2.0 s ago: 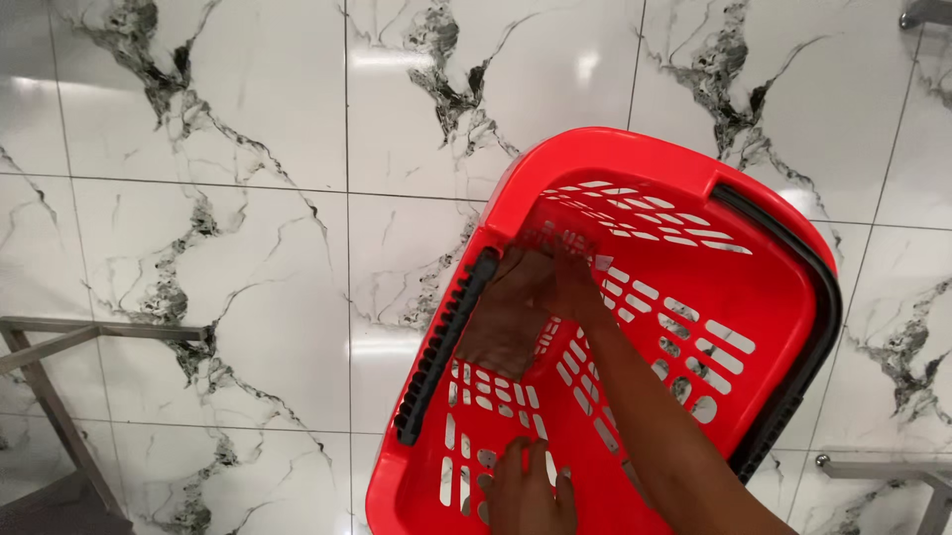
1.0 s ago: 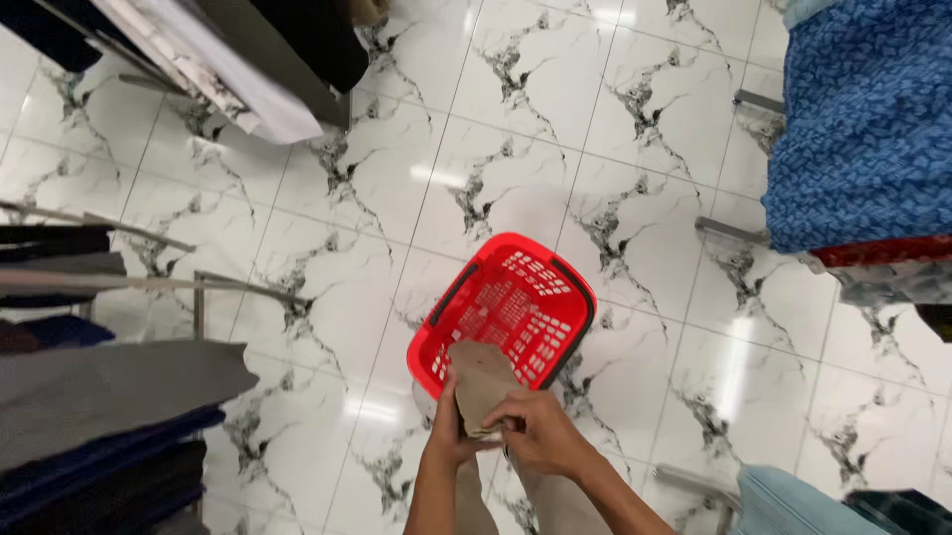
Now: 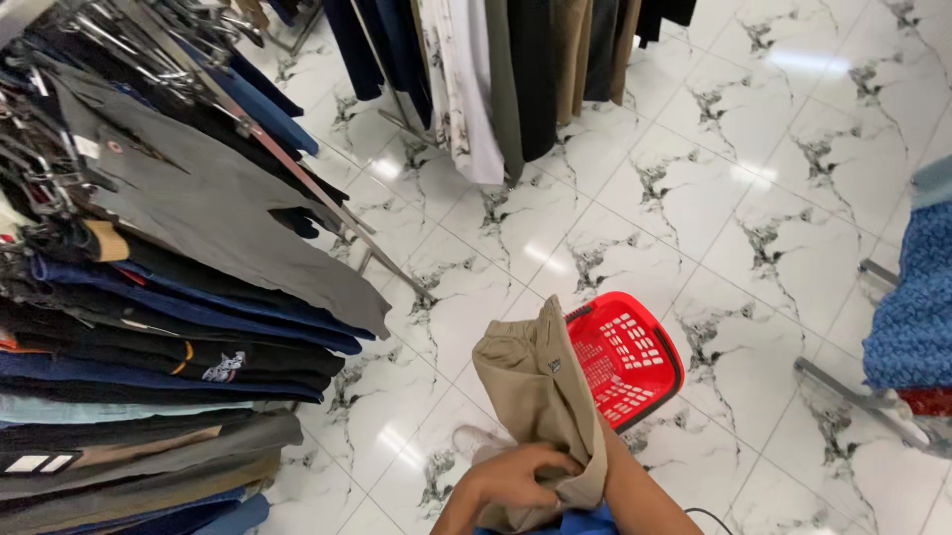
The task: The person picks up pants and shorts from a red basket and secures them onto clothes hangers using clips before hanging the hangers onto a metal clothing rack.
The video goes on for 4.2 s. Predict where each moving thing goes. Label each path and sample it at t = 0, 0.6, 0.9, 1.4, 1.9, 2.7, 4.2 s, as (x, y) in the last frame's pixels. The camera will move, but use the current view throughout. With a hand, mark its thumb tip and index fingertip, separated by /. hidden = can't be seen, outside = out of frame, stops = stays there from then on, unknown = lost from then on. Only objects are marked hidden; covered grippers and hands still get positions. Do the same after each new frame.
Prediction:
khaki pants: (538, 398) (368, 356) (306, 346) (310, 293) (268, 214) (268, 227) (245, 186)
left hand: (554, 501)/(580, 472) (346, 335)/(350, 321) (270, 347)/(283, 332) (248, 300)/(260, 272) (234, 235)/(237, 222) (242, 213)/(239, 211) (152, 92)/(169, 97)
right hand: (550, 346)/(550, 336) (394, 335)/(400, 301) (353, 329)/(333, 305) (317, 254)/(298, 251) (295, 174)/(285, 166) (141, 96)/(145, 50) (149, 99)/(97, 72)

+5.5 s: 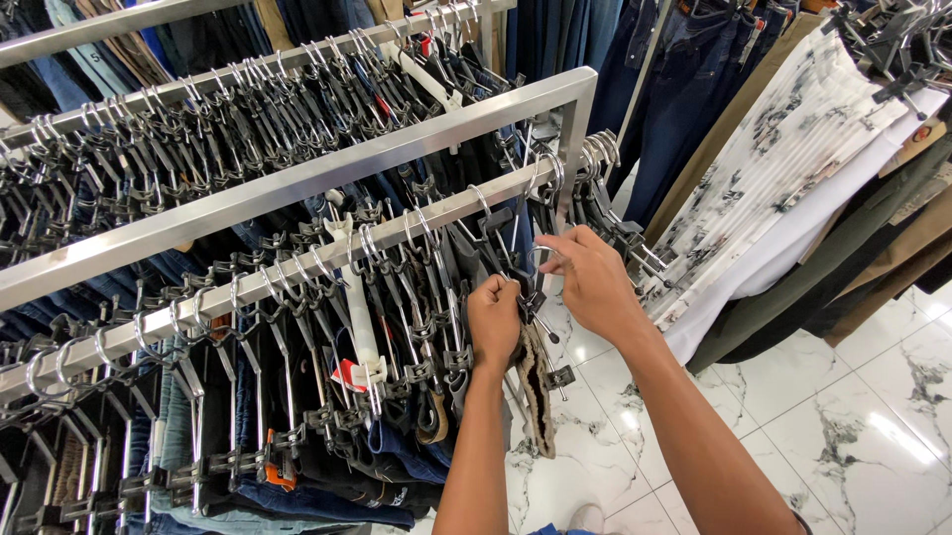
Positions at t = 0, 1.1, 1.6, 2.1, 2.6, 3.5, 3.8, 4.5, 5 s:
khaki pants: (534, 386) (527, 394) (530, 399) (526, 406) (519, 469) (587, 495) (587, 509) outside outside
black and metal clip hanger: (538, 320) (539, 317) (528, 296) (537, 336) (553, 390) (610, 438) (648, 445) (657, 474) outside
left hand: (513, 290)/(515, 303) (505, 290)/(508, 299) (507, 293)/(511, 302) (502, 297)/(514, 293) (559, 383)/(565, 374) (614, 425)/(608, 417) (565, 447)/(566, 415) (578, 498)/(557, 499) outside
right hand: (568, 257)/(536, 242) (530, 254)/(519, 264) (509, 229)/(499, 216) (542, 285)/(524, 267) (575, 352)/(557, 343) (613, 391)/(588, 402) (635, 426)/(632, 438) (630, 492)/(637, 485) outside

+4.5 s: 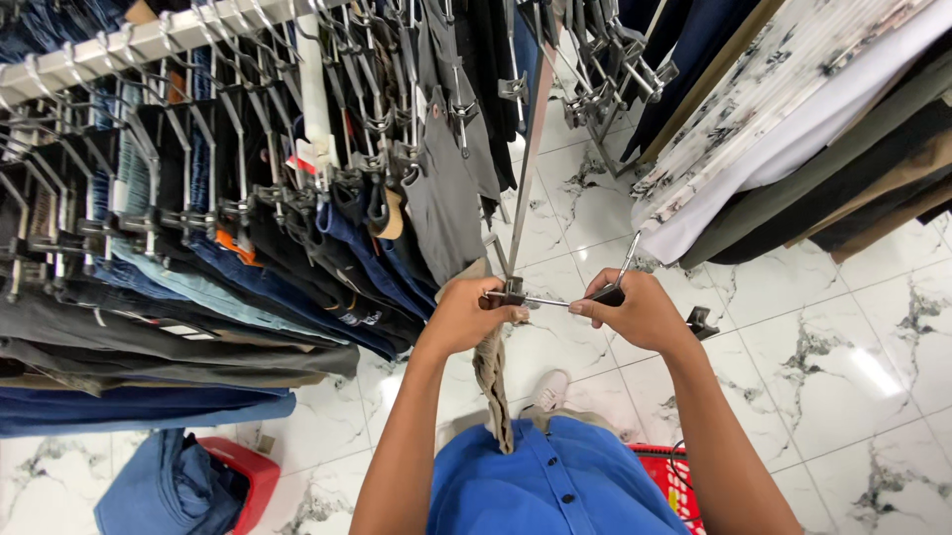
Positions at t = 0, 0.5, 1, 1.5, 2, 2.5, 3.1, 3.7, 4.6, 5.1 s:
khaki pants: (491, 372) (419, 443) (435, 460) (466, 401) (494, 431) (505, 436) (503, 447) (503, 439) (482, 421) (487, 435)
black and metal clip hanger: (605, 299) (539, 363) (485, 403) (523, 383) (561, 375) (563, 370) (558, 375) (543, 395) (533, 400) (535, 400)
left hand: (525, 311)/(506, 312) (474, 369)/(442, 379) (410, 403)/(425, 375) (445, 394)/(444, 372) (475, 382)/(477, 369) (470, 373)/(479, 377) (470, 382)/(479, 388) (482, 391)/(489, 380) (460, 400)/(462, 398) (456, 394)/(461, 397)
right hand: (576, 312)/(585, 308) (510, 373)/(522, 367) (444, 444)/(457, 378) (503, 404)/(500, 374) (529, 386)/(541, 385) (526, 384)/(546, 394) (516, 388)/(534, 399) (492, 389)/(481, 349) (491, 396)/(490, 373) (481, 418)/(477, 389)

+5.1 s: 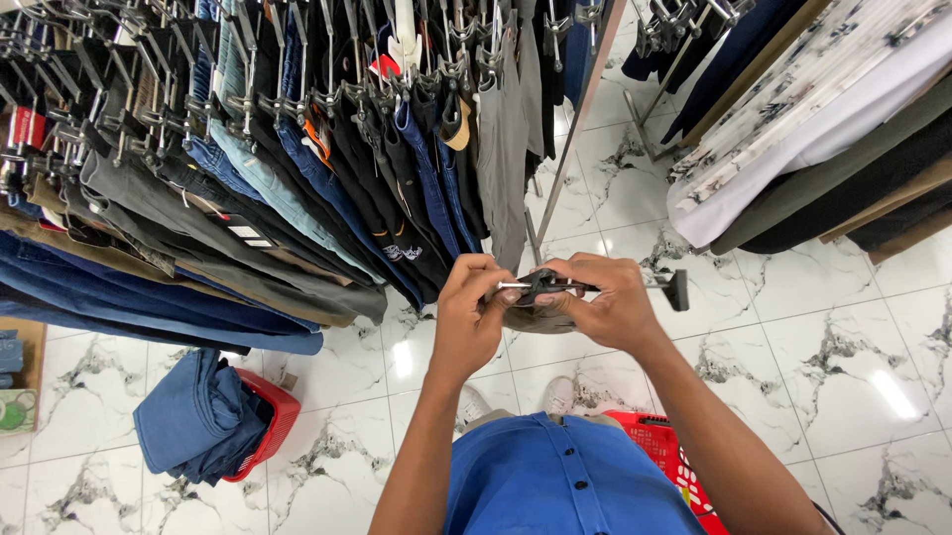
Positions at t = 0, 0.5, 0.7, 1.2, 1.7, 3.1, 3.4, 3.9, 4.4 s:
khaki pants: (538, 315) (524, 302) (526, 295) (552, 302) (568, 333) (549, 308) (541, 305) (524, 295) (574, 333)
black and metal clip hanger: (588, 285) (578, 270) (544, 265) (552, 240) (530, 301) (570, 262) (565, 266) (560, 277) (577, 270)
left hand: (511, 280)/(515, 284) (535, 308)/(514, 276) (533, 291)/(521, 288) (478, 303)/(488, 286) (569, 297)/(589, 243) (495, 255)/(473, 237) (487, 257)/(470, 239) (498, 262)/(477, 240) (519, 276)/(464, 240)
right hand: (537, 295)/(536, 268) (540, 281)/(536, 248) (534, 282)/(541, 238) (589, 280)/(608, 242) (589, 286)/(608, 256) (643, 267)/(672, 249) (620, 278)/(630, 245) (562, 288)/(555, 260) (570, 271)/(582, 275)

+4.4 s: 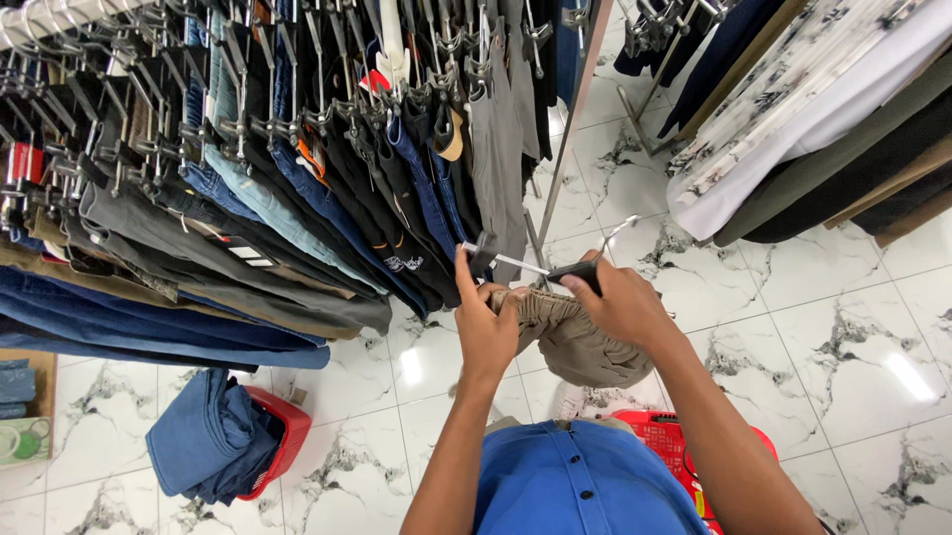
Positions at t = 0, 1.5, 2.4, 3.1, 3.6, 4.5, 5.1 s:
khaki pants: (577, 339) (583, 344) (568, 335) (569, 320) (547, 322) (531, 311) (574, 305)
left hand: (519, 284)/(462, 251) (531, 313)/(516, 288) (516, 287)/(515, 281) (527, 286)/(526, 278) (510, 297)/(514, 280) (507, 277)/(492, 261) (510, 288)/(502, 264)
right hand: (570, 277)/(583, 280) (576, 273)/(596, 288) (579, 264)/(597, 256) (545, 272)/(540, 246) (553, 280)/(547, 258) (525, 282)/(528, 245) (603, 267)/(592, 291)

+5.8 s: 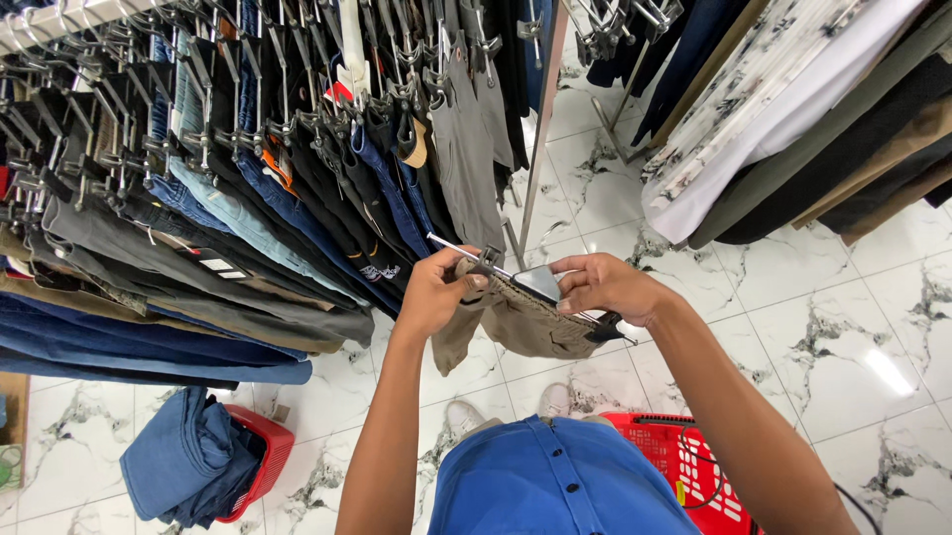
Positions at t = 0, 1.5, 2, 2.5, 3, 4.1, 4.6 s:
khaki pants: (524, 321) (571, 287) (507, 257) (501, 221) (497, 192) hidden (480, 87)
black and metal clip hanger: (535, 282) (560, 237) (513, 200) hidden hidden (474, 19) outside
left hand: (484, 278)/(480, 255) (538, 186)/(550, 173) (505, 93)/(470, 60) (514, 66)/(492, 22) (475, 42)/outside (544, 3)/outside outside
right hand: (563, 313)/(547, 279) (554, 224)/(537, 207) (506, 188)/(512, 175) (509, 182)/(506, 181) (533, 158)/(529, 151) (489, 66)/(485, 42) outside

